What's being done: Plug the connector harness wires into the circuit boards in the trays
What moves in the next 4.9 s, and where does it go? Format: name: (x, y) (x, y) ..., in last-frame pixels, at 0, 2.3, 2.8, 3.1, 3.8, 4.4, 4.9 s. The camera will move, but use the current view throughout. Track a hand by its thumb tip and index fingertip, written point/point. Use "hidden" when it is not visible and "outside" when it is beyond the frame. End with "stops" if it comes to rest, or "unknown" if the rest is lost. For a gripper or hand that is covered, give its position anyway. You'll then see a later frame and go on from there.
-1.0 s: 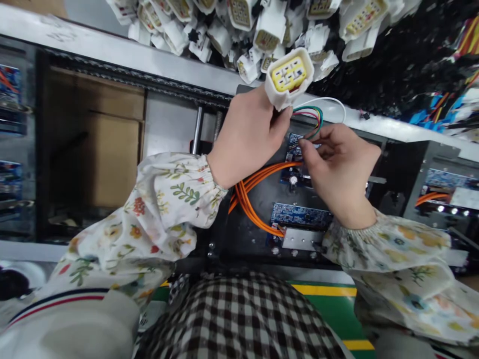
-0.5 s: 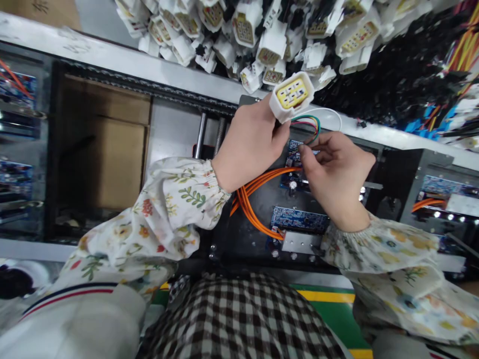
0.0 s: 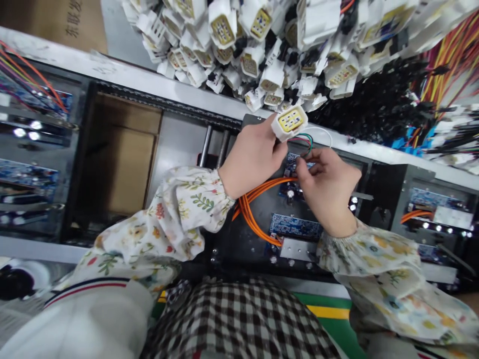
multicolored wire harness with white connectors: (291, 125) hidden (295, 185) (296, 169) (295, 141) (286, 147) (286, 132)

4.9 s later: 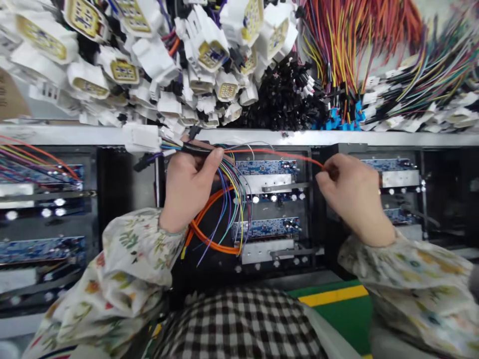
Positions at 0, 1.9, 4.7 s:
left hand: (224, 148)/(226, 161) (229, 152)/(225, 157) (217, 155)/(224, 160)
right hand: (319, 173)/(319, 175) (289, 160)/(291, 161) (247, 169)/(252, 174)

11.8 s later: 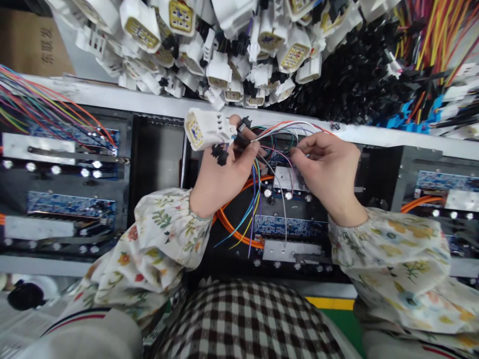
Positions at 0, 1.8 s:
right hand: (293, 153)/(294, 156) (293, 170)/(297, 169)

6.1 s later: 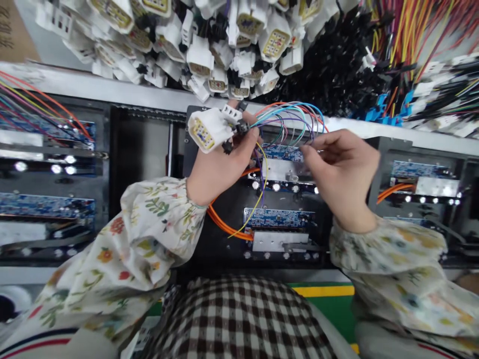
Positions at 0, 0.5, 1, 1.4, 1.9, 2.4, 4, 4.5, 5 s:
multicolored wire harness with white connectors: (239, 126) (234, 125) (236, 124) (233, 124) (234, 128) (230, 130) (276, 116) stops
left hand: (256, 128)/(257, 131) (252, 129)/(255, 139) (258, 127)/(253, 125) (261, 128)/(252, 127) (255, 134)/(250, 124) (247, 129)/(248, 115) unknown
right hand: (305, 152)/(311, 151) (300, 147)/(299, 149) (326, 161)/(320, 162) (324, 144)/(323, 144) (305, 153)/(310, 163) (269, 148)/(269, 147) (260, 147)/(264, 145) unknown

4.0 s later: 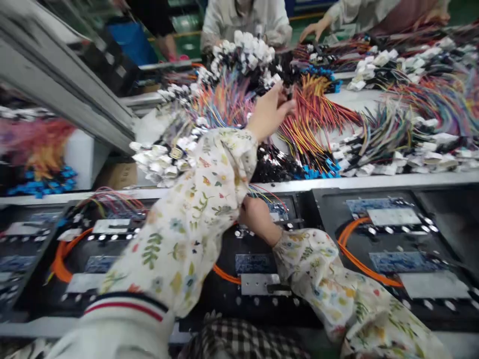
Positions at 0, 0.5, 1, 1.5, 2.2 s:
thin wire harness with black connectors: hidden (176, 208) (228, 217) (225, 212) (213, 199)
left hand: (290, 107)/(298, 107) (200, 219)/(201, 211) (234, 217)/(232, 217) (230, 217)/(229, 214) (219, 198)/(224, 206)
right hand: (237, 209)/(242, 207) (240, 248)/(253, 221) (270, 245)/(274, 248) (238, 218)/(238, 220) (258, 201)/(261, 200)

